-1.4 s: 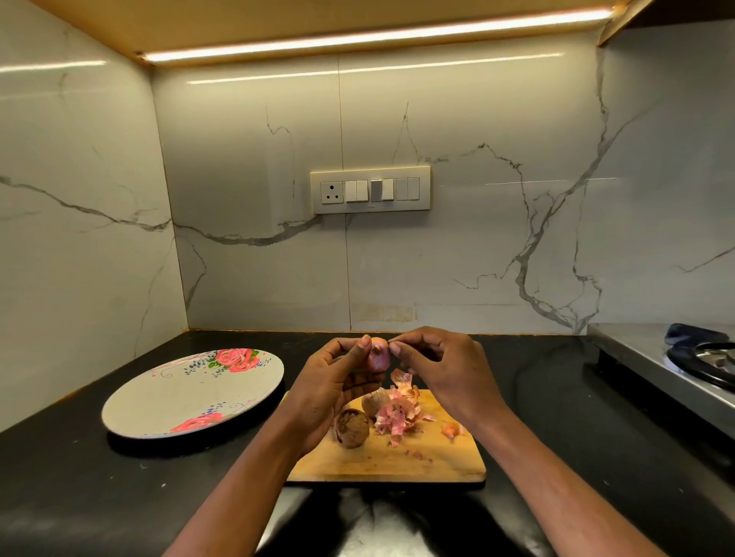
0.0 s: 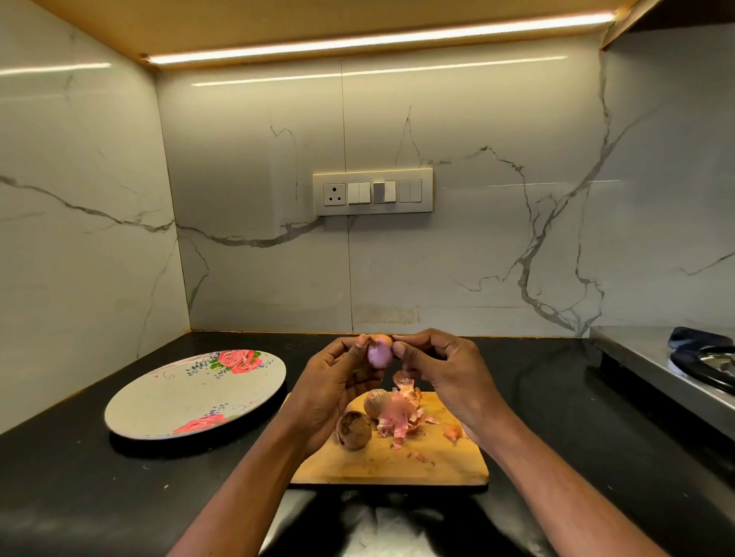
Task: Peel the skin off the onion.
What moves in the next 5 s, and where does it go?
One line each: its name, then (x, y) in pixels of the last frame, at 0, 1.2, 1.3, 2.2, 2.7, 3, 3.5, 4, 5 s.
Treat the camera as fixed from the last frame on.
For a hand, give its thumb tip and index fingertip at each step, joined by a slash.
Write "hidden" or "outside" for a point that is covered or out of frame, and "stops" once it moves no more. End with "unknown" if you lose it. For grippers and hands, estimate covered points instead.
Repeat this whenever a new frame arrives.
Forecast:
left hand: (363, 343)/(378, 343) (381, 353)/(381, 327) (382, 353)/(379, 325) (391, 366)/(379, 339) (390, 367)/(388, 342) (380, 355)/(378, 333) (381, 354)/(375, 333) (378, 353)/(375, 337) (363, 342)/(375, 339)
right hand: (399, 346)/(394, 341) (391, 348)/(390, 330) (393, 342)/(392, 332) (397, 341)/(396, 332) (413, 335)/(410, 340) (404, 362)/(404, 357) (389, 347)/(392, 328) (392, 357)/(403, 332) (391, 352)/(385, 328)

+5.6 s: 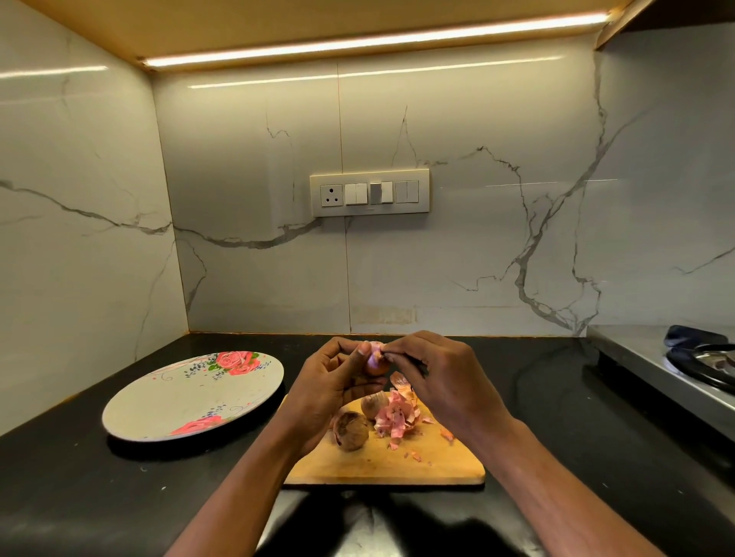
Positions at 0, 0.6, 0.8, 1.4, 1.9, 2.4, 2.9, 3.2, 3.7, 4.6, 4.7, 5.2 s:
left hand: (368, 349)/(375, 351) (368, 349)/(381, 340) (363, 344)/(376, 333) (361, 344)/(371, 333) (367, 347)/(375, 337) (367, 350)/(377, 343) (366, 346)/(376, 337) (366, 346)/(378, 336) stops
right hand: (389, 361)/(383, 345) (406, 344)/(406, 334) (420, 334)/(420, 328) (398, 352)/(391, 336) (388, 351)/(386, 335) (391, 353)/(390, 345) (389, 347)/(392, 331) (410, 339)/(410, 331) (389, 349)/(389, 336) (396, 345)/(395, 338) (396, 346)/(393, 333) (393, 351)/(414, 332)

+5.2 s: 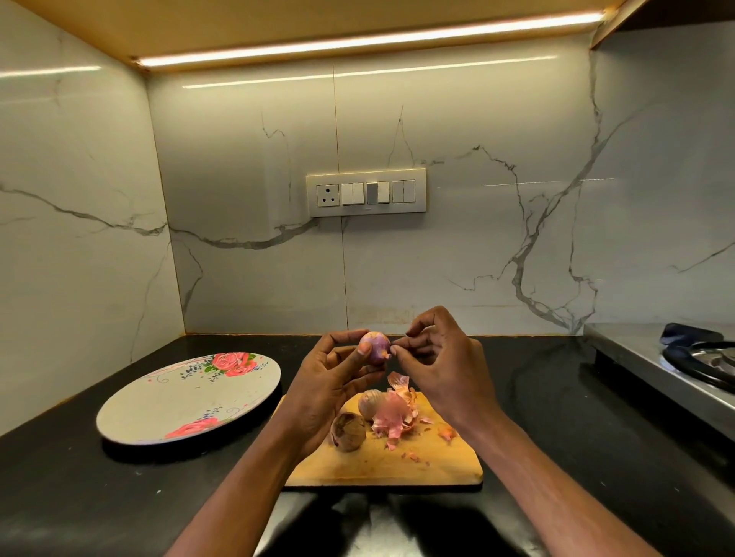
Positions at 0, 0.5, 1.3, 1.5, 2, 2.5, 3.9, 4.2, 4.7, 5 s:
right hand: (390, 351)/(411, 332) (398, 351)/(415, 331) (393, 346)/(396, 332) (408, 341)/(403, 337) (387, 350)/(396, 327) (396, 349)/(409, 330) (391, 344)/(389, 337) (385, 352)/(386, 342) (384, 354)/(385, 346) (391, 350)/(390, 346)

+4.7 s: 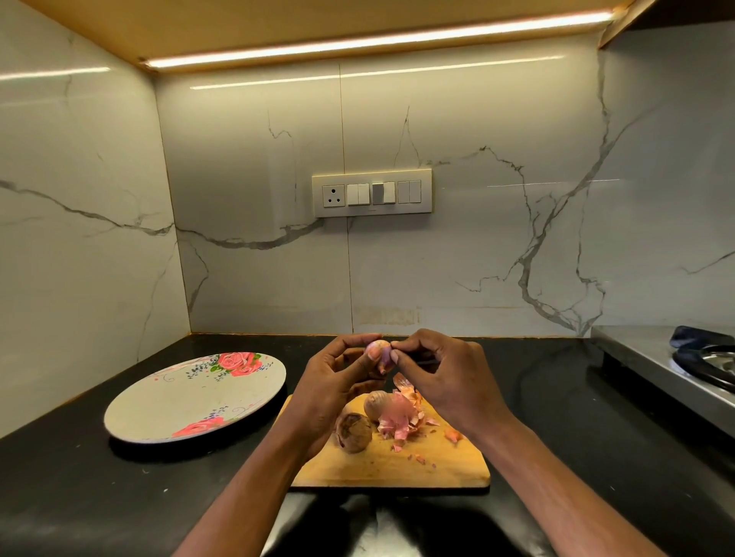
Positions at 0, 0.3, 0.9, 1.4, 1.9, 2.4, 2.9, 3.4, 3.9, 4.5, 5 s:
small purple onion: (380, 355) (383, 354) (381, 354) (392, 354) (384, 349) (385, 354) (387, 353) (384, 353) (396, 356) (385, 353) (385, 356)
left hand: (377, 355)/(380, 337) (376, 354)/(380, 338) (375, 354)/(381, 337) (378, 357)/(387, 337) (377, 356)/(383, 332) (382, 360)/(385, 335) (381, 360)/(387, 336) (385, 360)/(385, 336) (388, 365)/(395, 341) (378, 354)/(382, 333) (377, 358)/(383, 337)
right hand: (391, 355)/(392, 347) (398, 351)/(397, 347) (395, 352)/(394, 344) (423, 346)/(421, 350) (397, 347)/(393, 334) (397, 352)/(395, 340) (405, 344)/(400, 338) (396, 350)/(400, 344) (423, 342)/(425, 338) (400, 347)/(397, 339) (401, 349)/(398, 347)

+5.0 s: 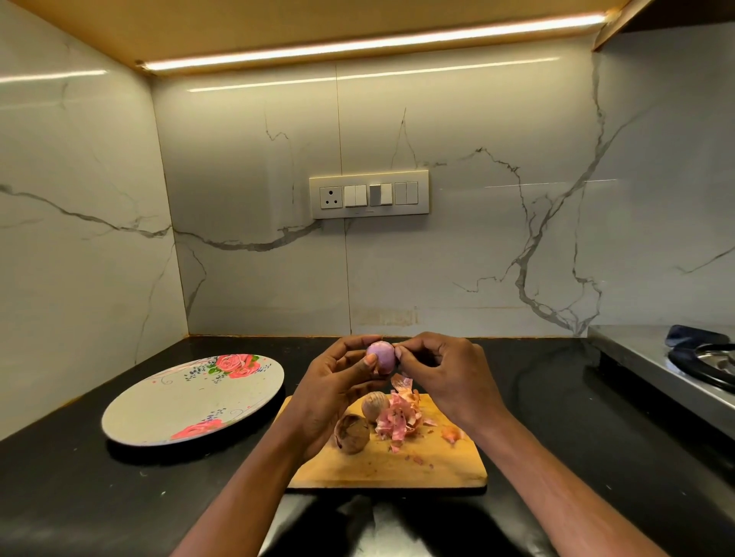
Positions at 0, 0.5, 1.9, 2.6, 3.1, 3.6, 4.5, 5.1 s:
right hand: (398, 350)/(395, 348) (392, 350)/(392, 344) (395, 351)/(394, 348) (399, 351)/(401, 350) (387, 357)/(393, 331) (391, 352)/(397, 336) (409, 345)/(403, 344) (392, 350)/(392, 341)

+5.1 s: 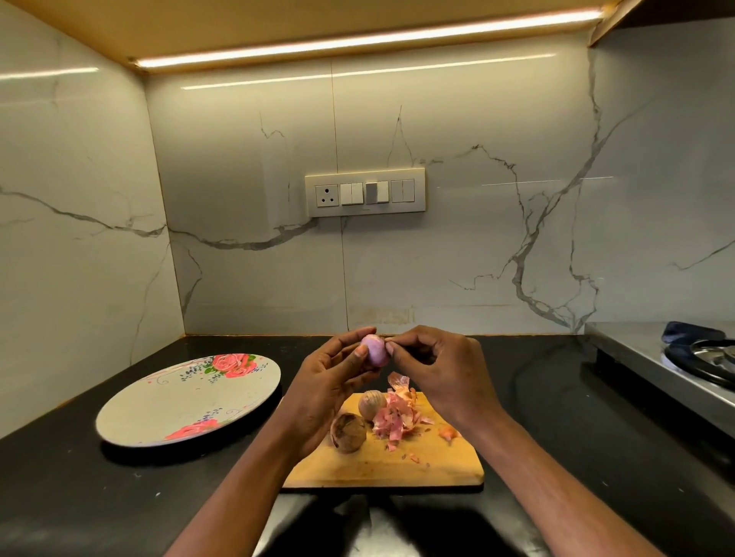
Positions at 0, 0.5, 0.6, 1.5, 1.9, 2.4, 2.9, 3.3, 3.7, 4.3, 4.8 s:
left hand: (365, 354)/(373, 331) (357, 350)/(369, 330) (359, 348)/(367, 328) (362, 351)/(370, 331) (365, 349)/(370, 328) (353, 340)/(361, 332) (355, 340)/(366, 336) (351, 337)/(367, 345) (350, 343)/(367, 340) (363, 347)/(370, 333) (360, 348)/(369, 334)
right hand: (388, 348)/(388, 340) (386, 347)/(386, 329) (384, 350)/(384, 331) (391, 343)/(391, 339) (403, 335)/(400, 336) (389, 354)/(388, 335) (389, 345)/(383, 331) (385, 347)/(381, 331) (380, 346)/(379, 331) (378, 352)/(382, 337) (383, 351)/(382, 337)

